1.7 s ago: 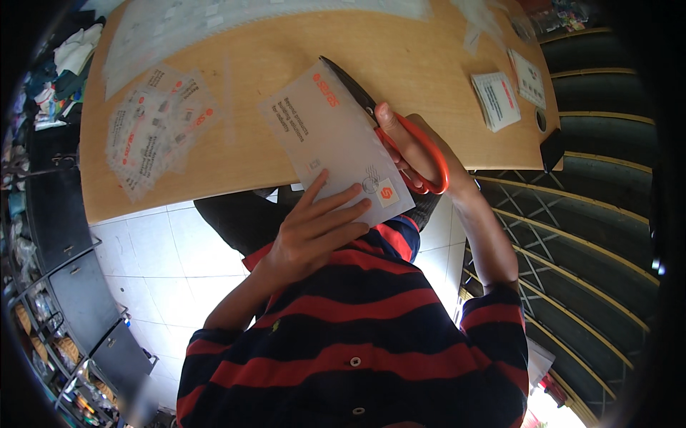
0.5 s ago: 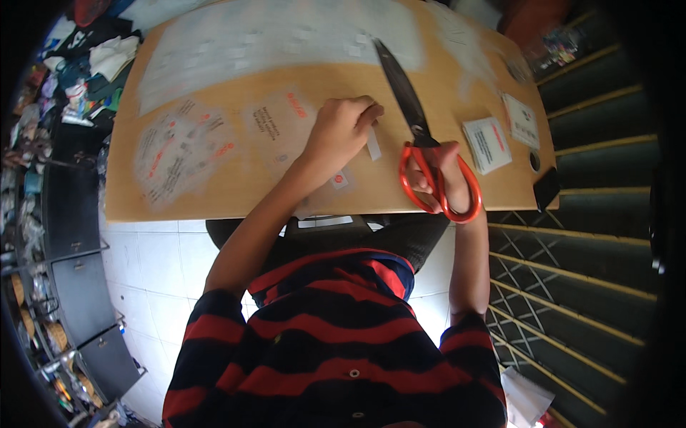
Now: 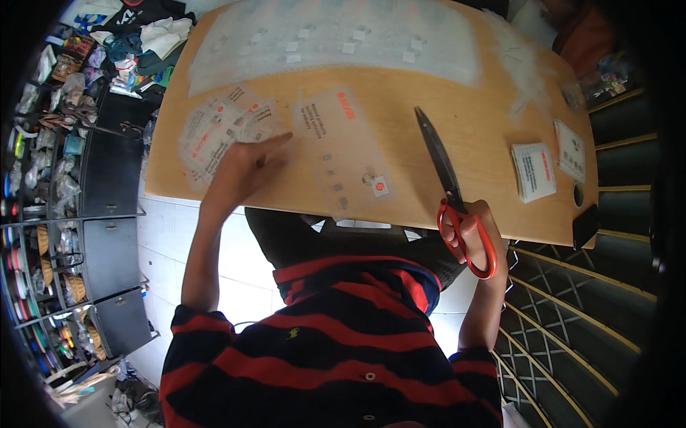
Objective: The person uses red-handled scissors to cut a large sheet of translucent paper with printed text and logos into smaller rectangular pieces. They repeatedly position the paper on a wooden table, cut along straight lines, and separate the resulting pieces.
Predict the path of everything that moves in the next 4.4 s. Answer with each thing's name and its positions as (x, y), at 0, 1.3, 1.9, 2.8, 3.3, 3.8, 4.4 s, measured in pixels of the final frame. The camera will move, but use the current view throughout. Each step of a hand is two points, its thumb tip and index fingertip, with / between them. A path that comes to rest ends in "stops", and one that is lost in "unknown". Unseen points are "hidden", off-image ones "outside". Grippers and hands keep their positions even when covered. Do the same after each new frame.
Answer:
red-handled scissors: (456, 203) (500, 171) (500, 170) (461, 247) (434, 269) (432, 248) (439, 242)
small translucent printed sheet: (343, 150) (343, 150) (343, 150) (397, 151) (422, 140) stops
left hand: (278, 156)/(286, 138) (513, 59)/(500, 55) (523, 32)/(506, 19) (389, 160)/(388, 123) (420, 142)/(412, 108) (419, 137)/(420, 106) (417, 135)/(419, 112)
right hand: (474, 222)/(453, 238) (520, 177)/(478, 206) (518, 174)/(482, 203) (489, 266)/(438, 275) (442, 282)/(419, 296) (437, 254)/(421, 281) (443, 241)/(433, 286)

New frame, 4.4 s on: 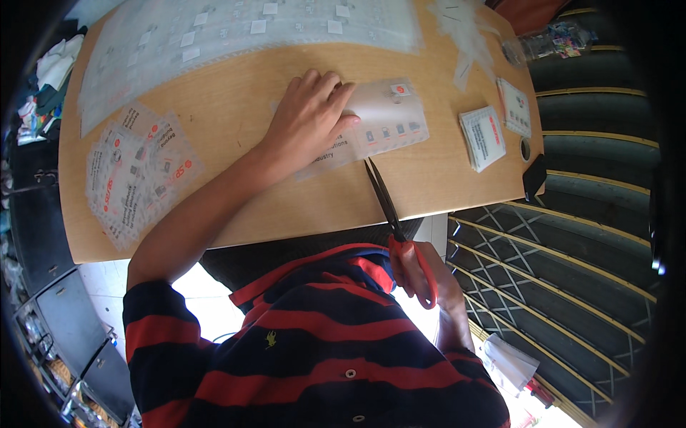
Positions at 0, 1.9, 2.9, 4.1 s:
red-handled scissors: (399, 235) (382, 224) (388, 226) (389, 221)
small translucent printed sheet: (354, 126) (358, 127) (381, 139) (381, 162)
left hand: (352, 119)/(353, 93) (344, 169)/(363, 109) (345, 177)/(353, 176) (352, 207)/(351, 204)
right hand: (406, 237)/(401, 278) (382, 228)/(384, 271) (392, 229)/(385, 268) (390, 222)/(388, 269)

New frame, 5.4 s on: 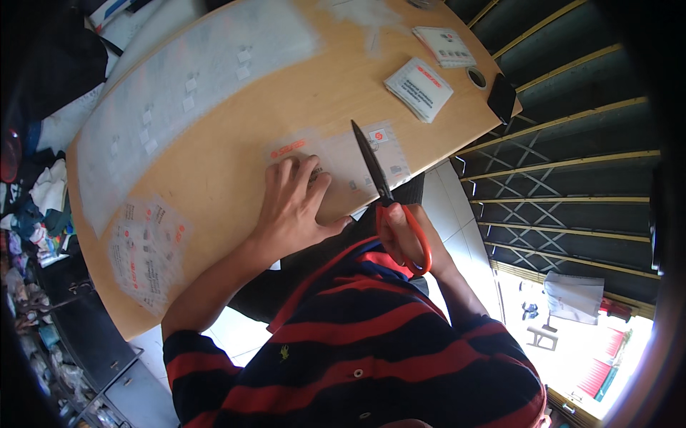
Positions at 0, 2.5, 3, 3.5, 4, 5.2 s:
red-handled scissors: (388, 200) (273, 61) (296, 36) (292, 37) (288, 41) (297, 44)
large translucent printed sheet: (182, 96) (182, 96) (184, 88) (182, 64) (191, 76) (172, 100)
right hand: (392, 198)/(397, 250) (263, 78)/(293, 68) (283, 45)/(313, 52) (284, 47)/(307, 47) (297, 48)/(302, 32) (301, 51)/(304, 40)

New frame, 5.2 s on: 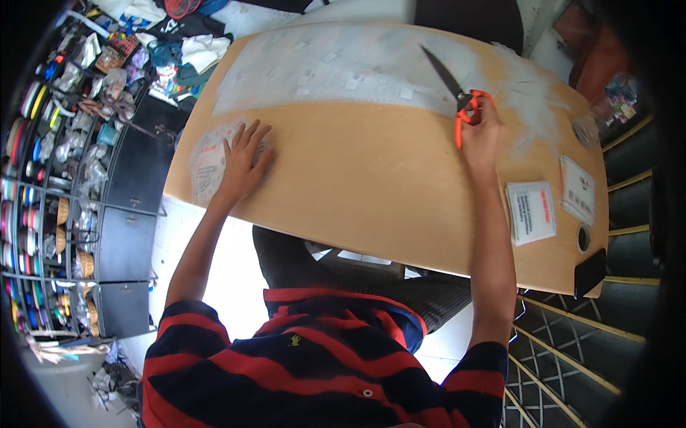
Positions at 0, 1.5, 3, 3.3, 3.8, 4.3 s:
red-handled scissors: (463, 102) (583, 151) (479, 123) (470, 121) (461, 126) (495, 216)
large translucent printed sheet: (343, 71) (355, 29) (330, 155) (314, 151) stops
left hand: (273, 151)/(268, 126) (195, 1)/outside (356, 113)/(359, 86) (422, 126)/(422, 112) (414, 122)/(412, 118) (419, 115)/(418, 110)
right hand: (463, 110)/(470, 102) (557, 119)/(566, 135) (466, 120)/(475, 121) (466, 125)/(473, 118) (461, 134)/(468, 125) (481, 230)/(468, 214)

